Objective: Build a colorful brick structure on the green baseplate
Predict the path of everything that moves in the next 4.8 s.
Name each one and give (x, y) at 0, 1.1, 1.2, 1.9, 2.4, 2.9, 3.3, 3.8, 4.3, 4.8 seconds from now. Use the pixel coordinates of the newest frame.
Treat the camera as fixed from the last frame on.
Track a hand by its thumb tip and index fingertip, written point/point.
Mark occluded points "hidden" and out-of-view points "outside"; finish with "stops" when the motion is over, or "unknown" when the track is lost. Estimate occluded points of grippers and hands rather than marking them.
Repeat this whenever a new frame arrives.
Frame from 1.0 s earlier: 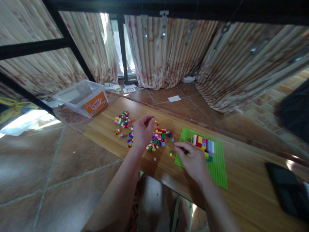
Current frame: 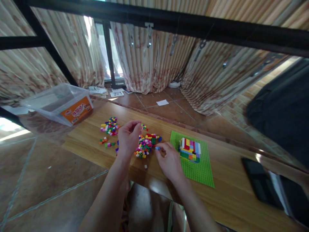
light blue brick: (157, 148) (191, 152) (191, 152) (193, 152) hidden hidden hidden hidden hidden hidden
small yellow and green brick: (162, 158) (162, 158) (162, 158) (162, 158) (162, 158) (159, 155) (158, 154) (157, 152) (156, 151) (158, 149)
left hand: (142, 124)/(142, 123) (157, 133)/(159, 132) (157, 133)/(159, 133) (157, 134)/(159, 135) (145, 128)/(147, 127) (144, 130)/(147, 130) (164, 147)/(163, 154) (162, 147)/(159, 153) (152, 152)/(155, 153) (156, 144)/(159, 150)
right hand: (158, 150)/(155, 147) (192, 153)/(190, 154) (193, 153)/(190, 153) (195, 153)/(191, 153) (178, 159)/(175, 157) (161, 156)/(158, 153) (166, 150)/(167, 142) (168, 153)/(165, 154) (165, 148)/(161, 145) (162, 146)/(159, 144)

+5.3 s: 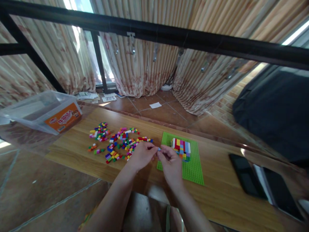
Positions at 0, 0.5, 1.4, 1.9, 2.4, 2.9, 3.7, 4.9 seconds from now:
small pale blue brick: (159, 149) (166, 154) (151, 156) stops
dark blue brick: (152, 140) (152, 140) (151, 142) (162, 146) (190, 154) (187, 153) (187, 152) (187, 157)
left hand: (158, 148)/(158, 155) (164, 155)/(168, 161) (120, 133)/(124, 135) (141, 138)/(145, 139) (168, 153)/(171, 149) (172, 155)/(175, 148) (174, 157)/(175, 150) (132, 135)/(134, 132)
right hand: (159, 152)/(160, 147) (169, 155)/(166, 152) (151, 144)/(152, 139) (163, 148)/(160, 143) (195, 154)/(191, 153) (188, 152)/(187, 152) (188, 151)/(189, 151) (178, 161)/(180, 140)

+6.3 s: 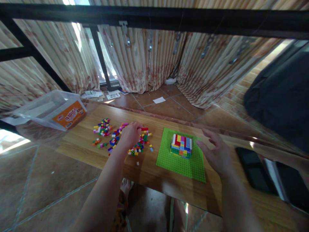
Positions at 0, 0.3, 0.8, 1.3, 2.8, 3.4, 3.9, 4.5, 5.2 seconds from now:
left hand: (139, 130)/(143, 130) (141, 131)/(145, 131) (128, 143)/(132, 144) (110, 135)/(115, 136) (167, 145)/(171, 141) (170, 147)/(174, 144) (171, 146)/(175, 145) (170, 141)/(170, 138) (175, 142)/(174, 139)
right hand: (198, 140)/(202, 130) (197, 139)/(196, 135) (148, 148)/(145, 147) (134, 134)/(133, 134) (182, 145)/(177, 144) (183, 143)/(180, 143) (194, 139)/(192, 137) (193, 143)/(193, 142) (189, 146)/(185, 143)

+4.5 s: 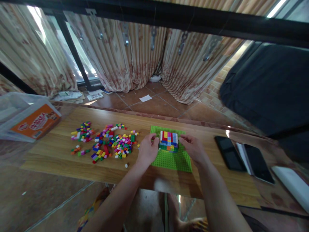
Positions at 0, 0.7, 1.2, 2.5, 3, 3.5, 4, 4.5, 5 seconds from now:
small pale blue brick: hidden (140, 150) (140, 150) (140, 150) (140, 150) (140, 149) (165, 142) (163, 143) (160, 144)
left hand: (157, 138)/(157, 136) (162, 139)/(162, 137) (163, 139)/(162, 137) (145, 126)/(147, 127) (127, 128)/(129, 126) (134, 131)/(136, 129) (152, 145)/(157, 142) (154, 149)/(162, 144) (155, 151)/(162, 143)
right hand: (179, 138)/(178, 137) (175, 141)/(172, 139) (174, 141)/(172, 139) (180, 136)/(179, 135) (143, 153)/(140, 150) (142, 149)/(138, 148) (166, 141)/(166, 140) (161, 142)/(161, 143) (166, 147)/(162, 142)

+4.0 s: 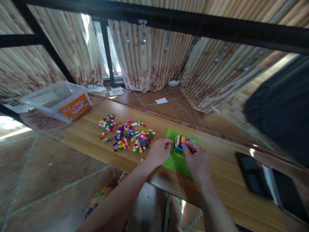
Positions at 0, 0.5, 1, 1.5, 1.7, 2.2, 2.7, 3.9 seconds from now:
left hand: (169, 145)/(174, 144) (171, 149)/(179, 147) (171, 152)/(179, 146) (172, 155)/(178, 149) (172, 157)/(178, 148) (152, 130)/(155, 124) (116, 117)/(115, 114) (86, 116)/(86, 114)
right hand: (184, 145)/(183, 144) (179, 145)/(177, 145) (184, 150)/(179, 145) (183, 154)/(178, 146) (183, 155)/(177, 147) (186, 146)/(182, 142) (153, 149)/(150, 147) (130, 132)/(129, 131)

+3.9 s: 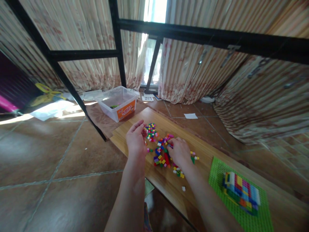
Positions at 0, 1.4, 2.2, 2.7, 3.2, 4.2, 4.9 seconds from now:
small white brick: (183, 188) (183, 188) (183, 188) (183, 188) (183, 188) (189, 187) (240, 188)
left hand: (146, 124)/(144, 121) (228, 184)/(228, 177) (230, 176)/(229, 184) (233, 179)/(231, 180) (228, 165)/(227, 173) (190, 138)/(189, 137) (222, 180)/(225, 178)
right hand: (170, 146)/(168, 145) (261, 206)/(254, 199) (263, 200)/(254, 194) (260, 199)/(250, 196) (302, 211)/(286, 208) (193, 188)/(185, 186) (246, 193)/(235, 188)

